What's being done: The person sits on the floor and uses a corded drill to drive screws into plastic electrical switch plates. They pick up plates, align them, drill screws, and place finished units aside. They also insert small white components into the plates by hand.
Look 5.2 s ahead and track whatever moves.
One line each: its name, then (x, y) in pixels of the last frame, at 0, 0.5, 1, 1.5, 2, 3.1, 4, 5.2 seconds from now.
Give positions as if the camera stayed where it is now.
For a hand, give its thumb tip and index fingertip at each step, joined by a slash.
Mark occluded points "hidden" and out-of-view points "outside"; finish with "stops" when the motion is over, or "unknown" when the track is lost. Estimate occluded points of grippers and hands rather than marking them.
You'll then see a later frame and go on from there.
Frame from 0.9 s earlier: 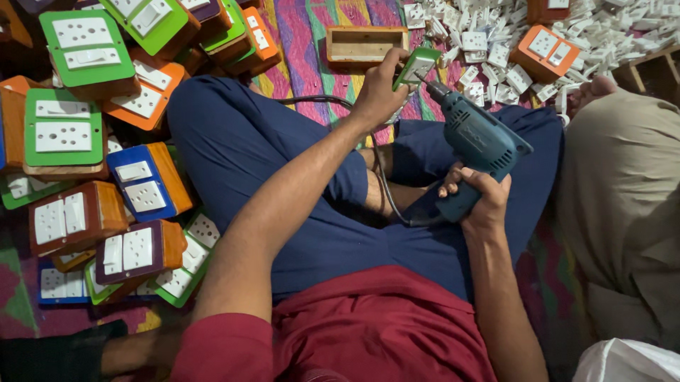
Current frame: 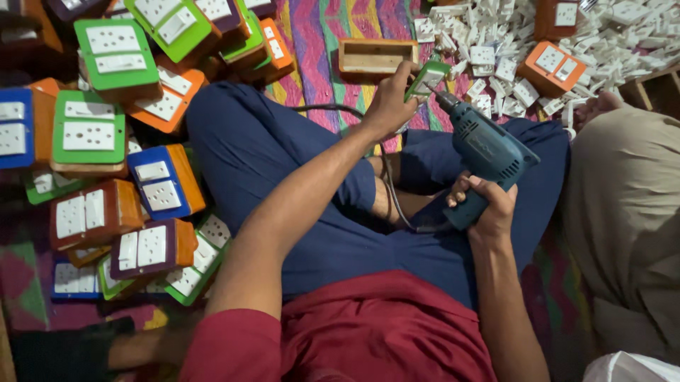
green switch plate with white sockets: (426, 82) (427, 84) (421, 94) (420, 103) (420, 93) (408, 117) stops
left hand: (423, 94)/(419, 68) (423, 92)/(422, 66) (422, 102)/(422, 70) (423, 105)/(422, 72) (411, 98)/(420, 58) (412, 127)/(408, 109) (412, 127)/(407, 109) (404, 129)/(412, 105)

